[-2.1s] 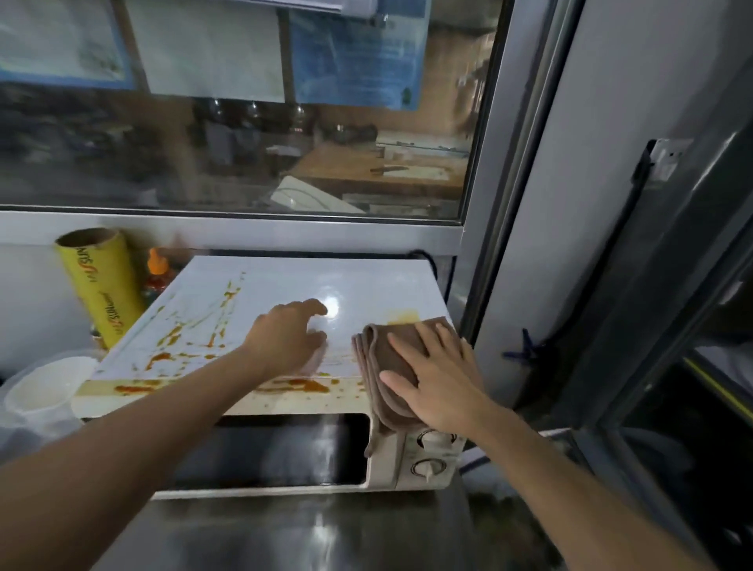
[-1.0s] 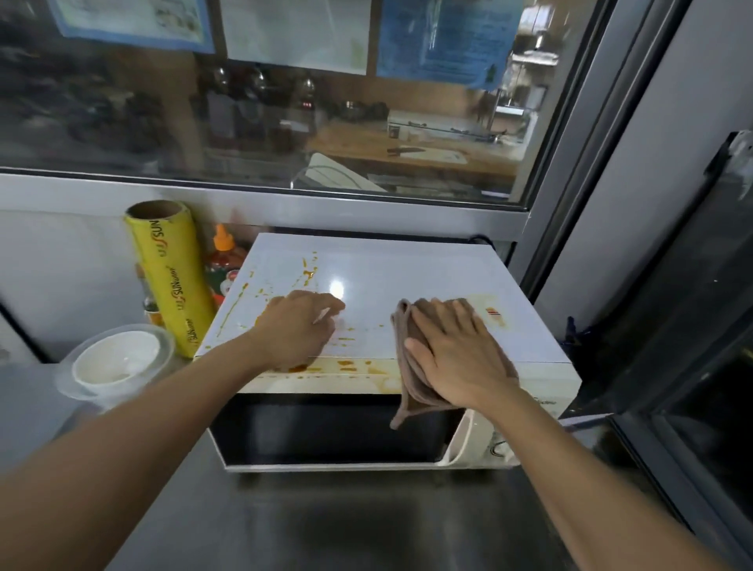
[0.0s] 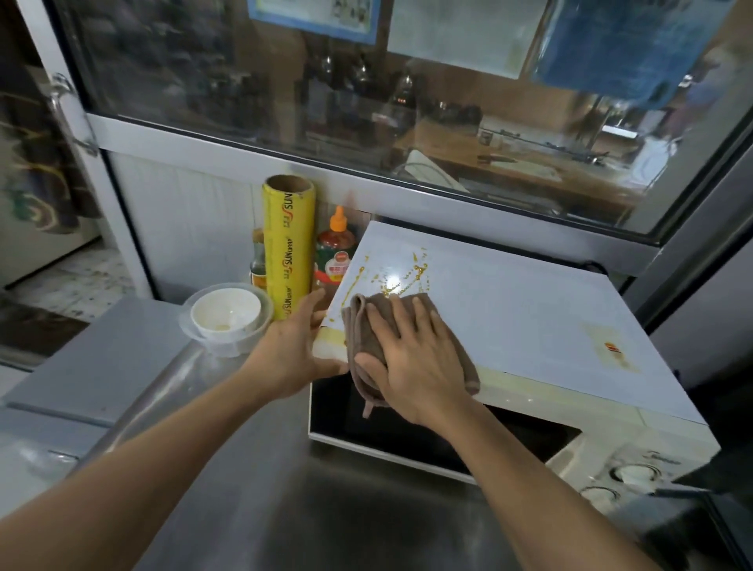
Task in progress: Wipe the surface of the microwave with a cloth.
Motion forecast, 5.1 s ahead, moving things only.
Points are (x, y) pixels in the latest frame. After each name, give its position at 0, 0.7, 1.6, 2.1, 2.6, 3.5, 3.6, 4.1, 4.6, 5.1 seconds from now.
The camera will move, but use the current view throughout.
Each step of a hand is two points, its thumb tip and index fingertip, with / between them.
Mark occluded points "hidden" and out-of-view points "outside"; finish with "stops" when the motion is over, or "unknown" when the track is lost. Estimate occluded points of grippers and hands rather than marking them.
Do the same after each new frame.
brown cloth: (400, 347) (346, 339) (403, 299) (447, 293) (405, 284) (339, 332) (351, 339) (357, 342) (470, 370) (527, 390)
left hand: (347, 368)/(321, 288) (302, 357)/(296, 273) (357, 292)/(356, 259) (360, 284)/(357, 255) (353, 295)/(359, 273) (309, 384)/(310, 324) (317, 380)/(312, 312) (310, 401)/(320, 322) (347, 389)/(327, 318) (465, 406)/(468, 335)
right hand: (358, 349)/(369, 302) (325, 320)/(320, 290) (394, 283)/(385, 253) (437, 276)/(426, 249) (397, 270)/(380, 245) (327, 349)/(312, 302) (353, 361)/(334, 311) (319, 351)/(327, 304) (460, 387)/(458, 343) (511, 401)/(513, 352)

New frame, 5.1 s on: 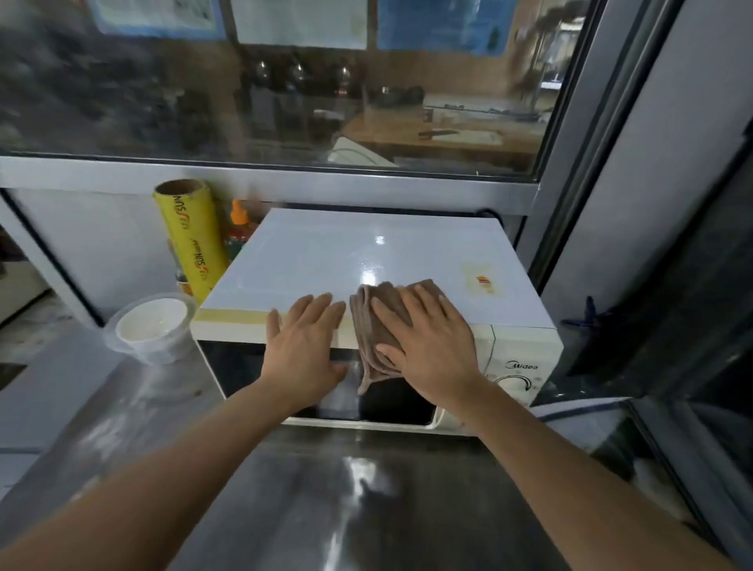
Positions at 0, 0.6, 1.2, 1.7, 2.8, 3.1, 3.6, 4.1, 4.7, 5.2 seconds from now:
brown cloth: (397, 331) (510, 341) (566, 358) (477, 363) (447, 243) (459, 256) (449, 270) (464, 307) (523, 301) (494, 296)
left hand: (347, 356)/(340, 292) (410, 377)/(408, 308) (539, 340)/(509, 331) (463, 280)/(467, 298) (384, 242)/(411, 311) (415, 242)/(423, 298) (393, 260)/(371, 225) (415, 281)/(390, 291) (380, 300)/(377, 273) (361, 304)/(362, 279)
right hand: (381, 343)/(383, 299) (494, 371)/(496, 317) (556, 362)/(577, 283) (516, 347)/(513, 253) (475, 212)/(467, 157) (494, 227)/(492, 167) (499, 275)/(491, 214) (509, 285)/(507, 279) (509, 324)/(519, 318) (457, 300)/(463, 277)

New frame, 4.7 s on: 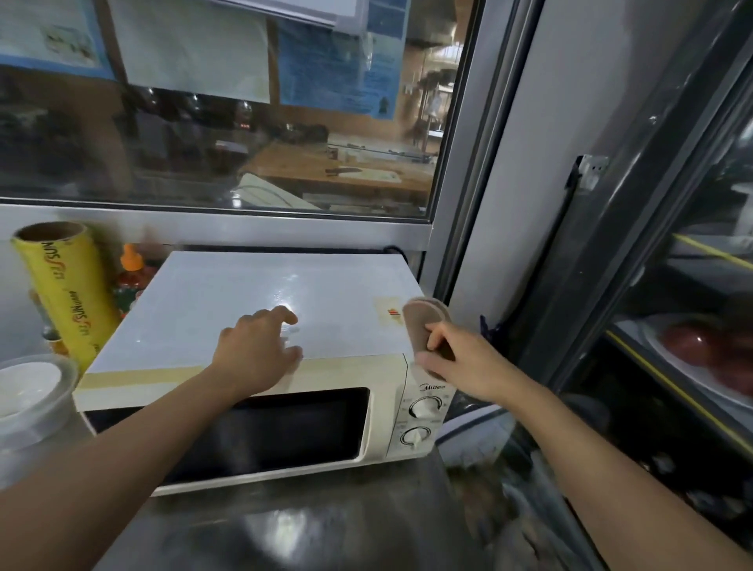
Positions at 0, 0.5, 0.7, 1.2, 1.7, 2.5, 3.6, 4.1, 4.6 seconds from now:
brown cloth: (426, 330) (403, 327) (382, 330) (352, 328) (406, 325) (397, 289) (330, 264) (310, 270) (245, 290)
left hand: (299, 342)/(294, 315) (279, 347)/(279, 321) (281, 348)/(279, 321) (273, 339)/(276, 319) (273, 329)/(284, 302) (295, 289)/(302, 271) (228, 287)/(227, 270) (196, 289)/(200, 269) (167, 297)/(167, 269)
right hand: (417, 352)/(424, 345) (371, 334)/(375, 312) (351, 343)/(352, 319) (336, 350)/(329, 313) (403, 332)/(396, 302) (391, 296)/(386, 268) (331, 262)/(311, 244) (311, 274)/(286, 255) (260, 297)/(218, 280)

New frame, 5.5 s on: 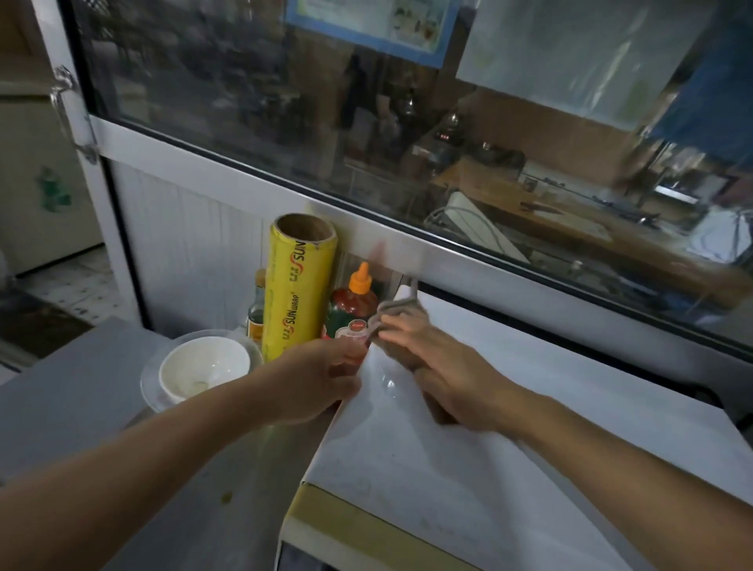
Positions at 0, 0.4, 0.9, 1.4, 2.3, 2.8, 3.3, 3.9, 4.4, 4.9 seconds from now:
brown cloth: (409, 347) (408, 312) (353, 420) (393, 341) (302, 479) outside (488, 563) outside outside outside
left hand: (361, 377)/(384, 361) (348, 375)/(357, 351) (288, 422)/(299, 382) (326, 556)/(337, 443) outside/(280, 438) outside/(351, 451) (356, 570)/(381, 460) outside/(453, 474) outside outside
right hand: (414, 366)/(379, 329) (397, 305)/(381, 303) (350, 417)/(318, 408) (396, 363)/(367, 326) (265, 539)/(266, 436) outside/(499, 534) outside/(462, 485) outside/(520, 525) outside outside

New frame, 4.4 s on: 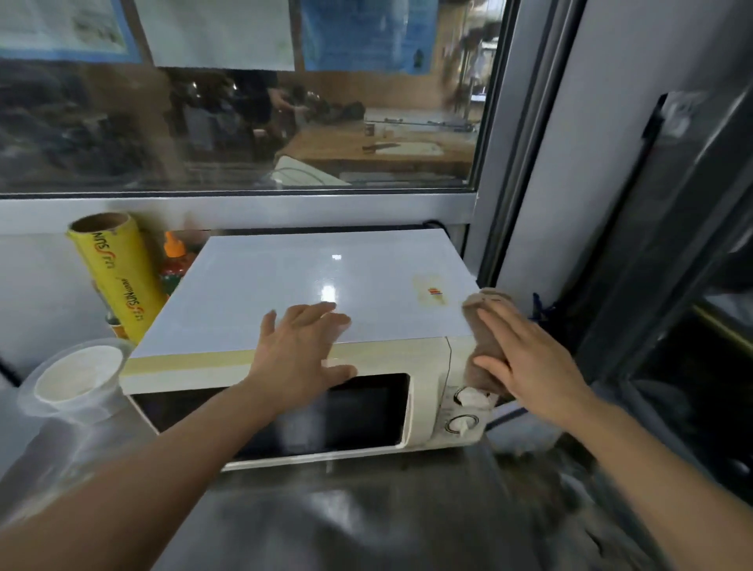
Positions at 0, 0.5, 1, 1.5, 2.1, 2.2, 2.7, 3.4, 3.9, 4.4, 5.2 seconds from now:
brown cloth: (487, 339) (451, 333) (494, 349) (487, 372) (483, 374) (485, 373) (392, 371) (287, 377) (172, 385) (190, 429) (196, 425)
left hand: (357, 362)/(351, 310) (376, 355)/(371, 315) (375, 359)/(370, 317) (372, 357)/(369, 318) (375, 358)/(371, 318) (375, 356)/(371, 317) (252, 392)/(259, 339) (144, 411)/(152, 346) (92, 435)/(100, 351) (113, 448)/(110, 360) (107, 419)/(136, 347)
right hand: (468, 359)/(476, 305) (435, 376)/(444, 321) (489, 346)/(523, 315) (461, 390)/(488, 357) (476, 388)/(485, 366) (480, 386)/(492, 359) (374, 390)/(391, 357) (273, 403)/(281, 363) (164, 414)/(147, 370) (177, 453)/(162, 422) (202, 445)/(170, 426)

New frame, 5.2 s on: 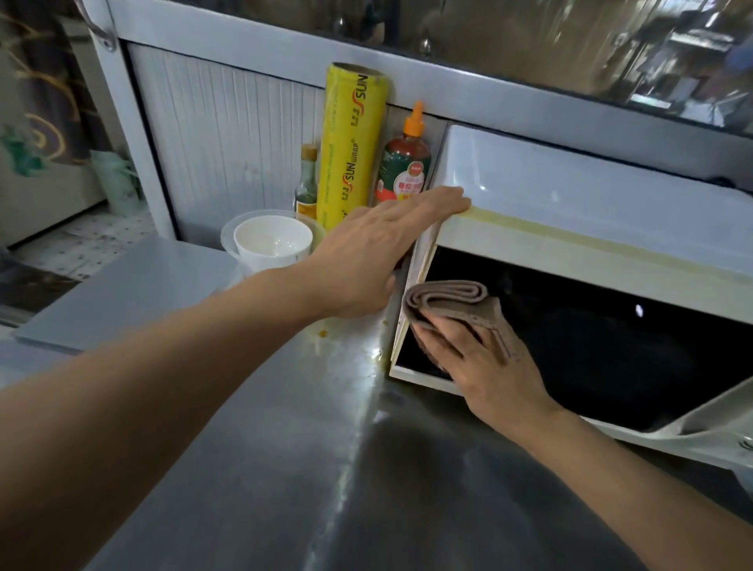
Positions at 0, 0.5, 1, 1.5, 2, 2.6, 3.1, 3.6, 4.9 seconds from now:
brown cloth: (456, 318) (456, 330) (609, 321) (481, 321) (500, 337) (479, 370) (513, 372) (598, 322) (637, 435)
left hand: (379, 272)/(462, 190) (409, 300)/(462, 196) (443, 307)/(488, 203) (442, 323)/(486, 206) (441, 329)/(483, 206) (436, 325)/(482, 207) (453, 325)/(483, 206) (528, 322)/(589, 237) (548, 335)/(622, 246)
right hand: (461, 344)/(421, 310) (463, 375)/(438, 339) (611, 350)/(577, 302) (502, 347)/(468, 311) (527, 368)/(479, 334) (519, 406)/(475, 375) (584, 422)/(536, 389) (596, 349)/(576, 308) (614, 453)/(619, 427)

